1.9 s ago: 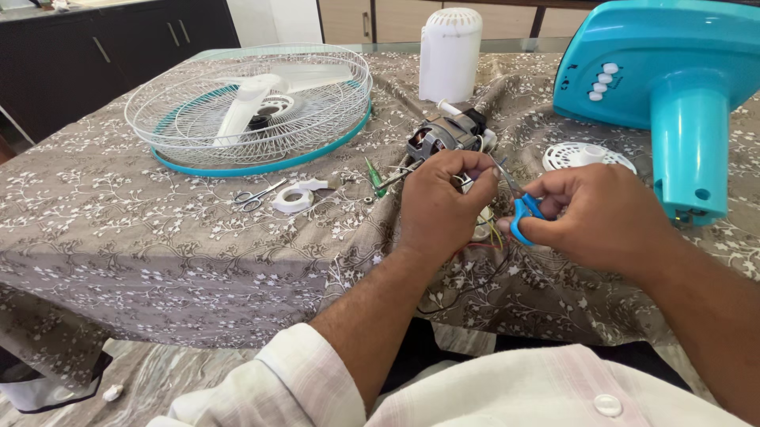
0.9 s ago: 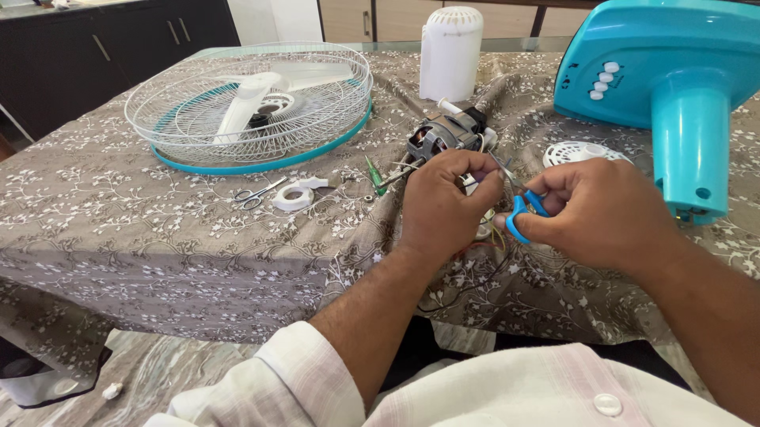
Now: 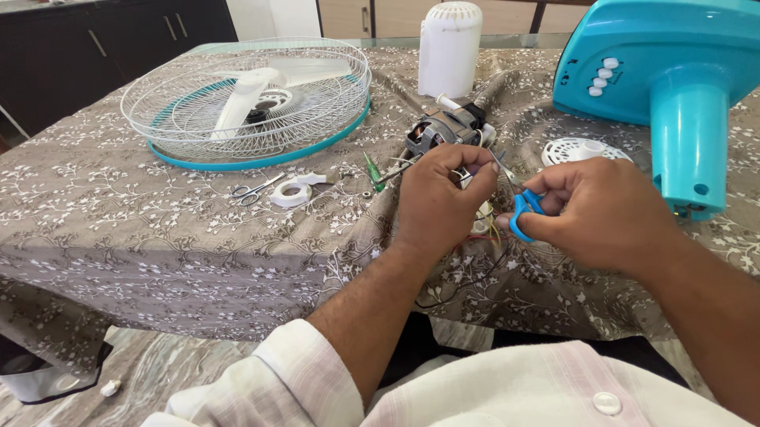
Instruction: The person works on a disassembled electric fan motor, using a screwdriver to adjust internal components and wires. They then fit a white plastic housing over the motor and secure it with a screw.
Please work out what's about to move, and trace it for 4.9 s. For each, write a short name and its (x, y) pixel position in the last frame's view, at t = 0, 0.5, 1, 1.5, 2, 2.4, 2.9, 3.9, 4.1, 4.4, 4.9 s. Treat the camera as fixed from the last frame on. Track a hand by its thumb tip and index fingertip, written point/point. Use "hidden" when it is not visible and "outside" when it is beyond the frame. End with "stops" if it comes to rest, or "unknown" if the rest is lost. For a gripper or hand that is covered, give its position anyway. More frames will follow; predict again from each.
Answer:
right hand: (505, 222)/(526, 200) (505, 223)/(528, 206) (501, 222)/(525, 209) (500, 221)/(525, 207) (499, 221)/(520, 205) (492, 218)/(521, 211) (491, 217)/(516, 211) (489, 215)/(518, 211) (493, 218)/(517, 208) stops

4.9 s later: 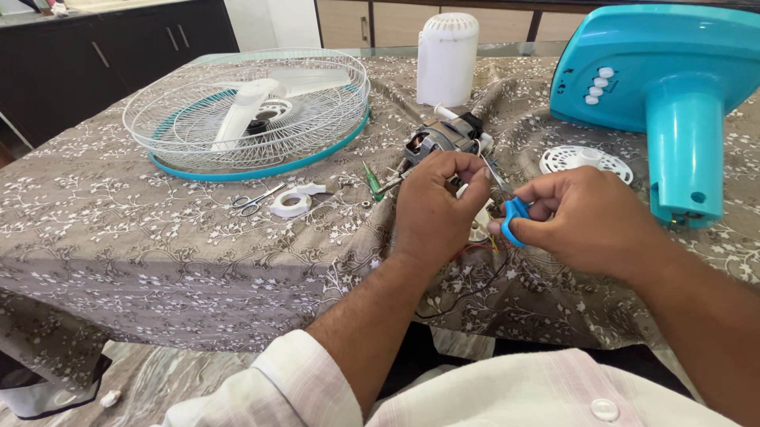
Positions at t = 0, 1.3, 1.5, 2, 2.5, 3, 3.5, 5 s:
blue-handled scissors: (509, 204) (514, 205) (514, 203) (522, 199) (532, 196) stops
left hand: (483, 177)/(479, 174) (486, 177)/(480, 173) (487, 176)/(481, 173) (488, 175)/(488, 172) (493, 180)/(491, 177) (499, 183)/(496, 177) (496, 182)/(497, 174) (497, 179)/(494, 169)
right hand: (495, 229)/(515, 222) (499, 229)/(521, 231) (500, 225)/(515, 217) (511, 226)/(515, 193) (515, 222)/(527, 189) (524, 221)/(530, 182) (524, 215)/(527, 182) (523, 219)/(535, 184)

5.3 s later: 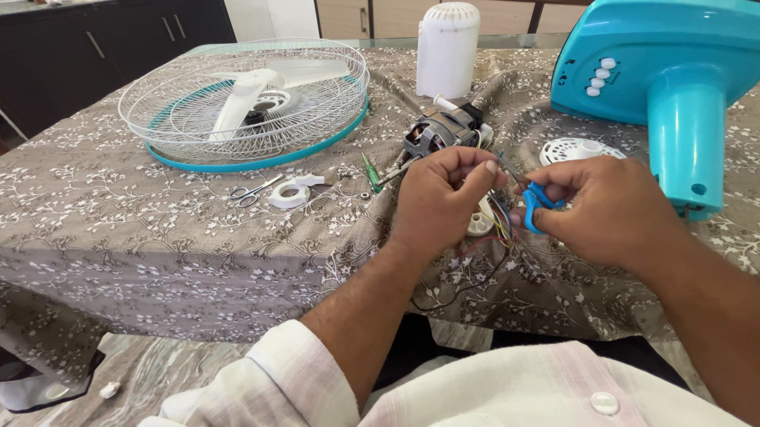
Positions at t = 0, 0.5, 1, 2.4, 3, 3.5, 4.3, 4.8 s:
blue-handled scissors: (528, 193) (522, 198) (522, 197) (519, 198) (513, 198) (511, 201) (518, 206) (512, 212)
right hand: (515, 214)/(532, 186) (508, 224)/(530, 201) (506, 219)/(523, 199) (499, 222)/(517, 211) (494, 221)/(518, 213) (489, 223)/(521, 221) (505, 229)/(503, 217) (499, 234)/(500, 231)

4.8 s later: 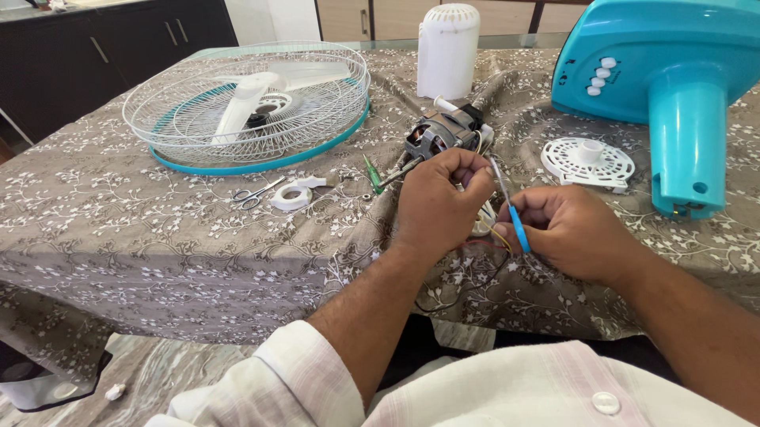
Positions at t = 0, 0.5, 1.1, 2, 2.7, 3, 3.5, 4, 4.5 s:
blue-handled scissors: (512, 211) (508, 211) (494, 216) (492, 216) (520, 195) (516, 202) stops
left hand: (489, 174)/(485, 174) (486, 177)/(482, 177) (479, 172)/(464, 176) (471, 169)/(454, 172) (473, 163)/(463, 164) (484, 158)/(478, 158) (491, 164)/(487, 160) (497, 168)/(493, 157) (491, 159)/(489, 159)
right hand: (499, 233)/(500, 231) (492, 234)/(502, 234) (488, 228)/(497, 231) (491, 230)/(493, 223) (499, 202)/(502, 207) (494, 214)/(498, 217) (488, 227)/(501, 227) (487, 219)/(496, 228) (487, 220)/(490, 224)

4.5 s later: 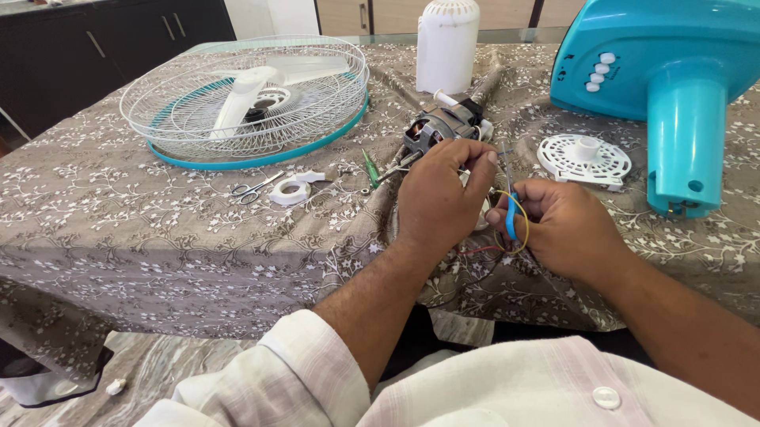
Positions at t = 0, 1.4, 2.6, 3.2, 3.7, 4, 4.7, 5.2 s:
left hand: (491, 154)/(489, 154) (492, 163)/(486, 161) (488, 166)/(487, 159) (485, 158)/(483, 159) (494, 168)/(493, 164) stops
right hand: (487, 216)/(490, 220) (490, 219)/(508, 214) (491, 218)/(510, 220) (488, 218)/(501, 210) (493, 218)/(514, 201) (496, 218)/(519, 212) (499, 217)/(529, 211) (496, 217)/(527, 212)

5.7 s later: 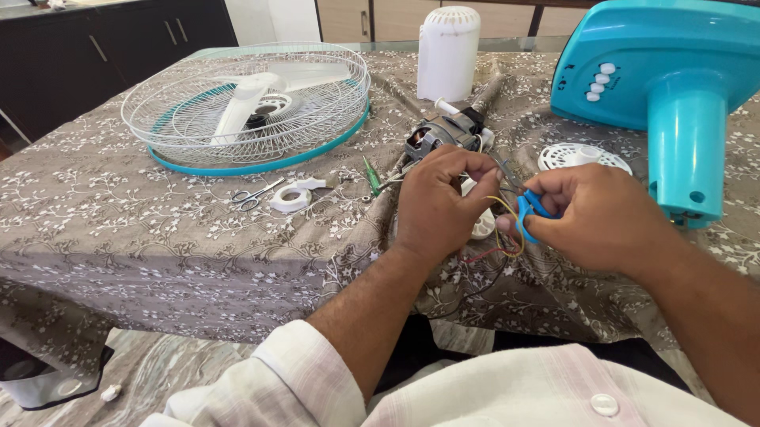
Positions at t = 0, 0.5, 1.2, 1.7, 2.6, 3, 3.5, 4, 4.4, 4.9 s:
blue-handled scissors: (525, 200) (521, 202) (508, 211) (511, 210) (502, 211) (510, 209) (511, 200) (504, 195) stops
left hand: (497, 177)/(491, 172) (493, 175)/(492, 170) (485, 169)/(482, 172) (488, 171)/(484, 174) (491, 165)/(478, 170) (493, 155)/(479, 163) (495, 149)/(489, 159) (483, 139)/(488, 165) (469, 138)/(482, 158) (457, 141)/(473, 159)
right hand: (505, 222)/(522, 222) (494, 225)/(520, 219) (485, 232)/(511, 238) (485, 233)/(509, 236) (478, 211)/(476, 229) (490, 198)/(481, 214) (491, 195)/(486, 216) (488, 194)/(485, 216) (497, 188)/(496, 221) (500, 191)/(495, 218)

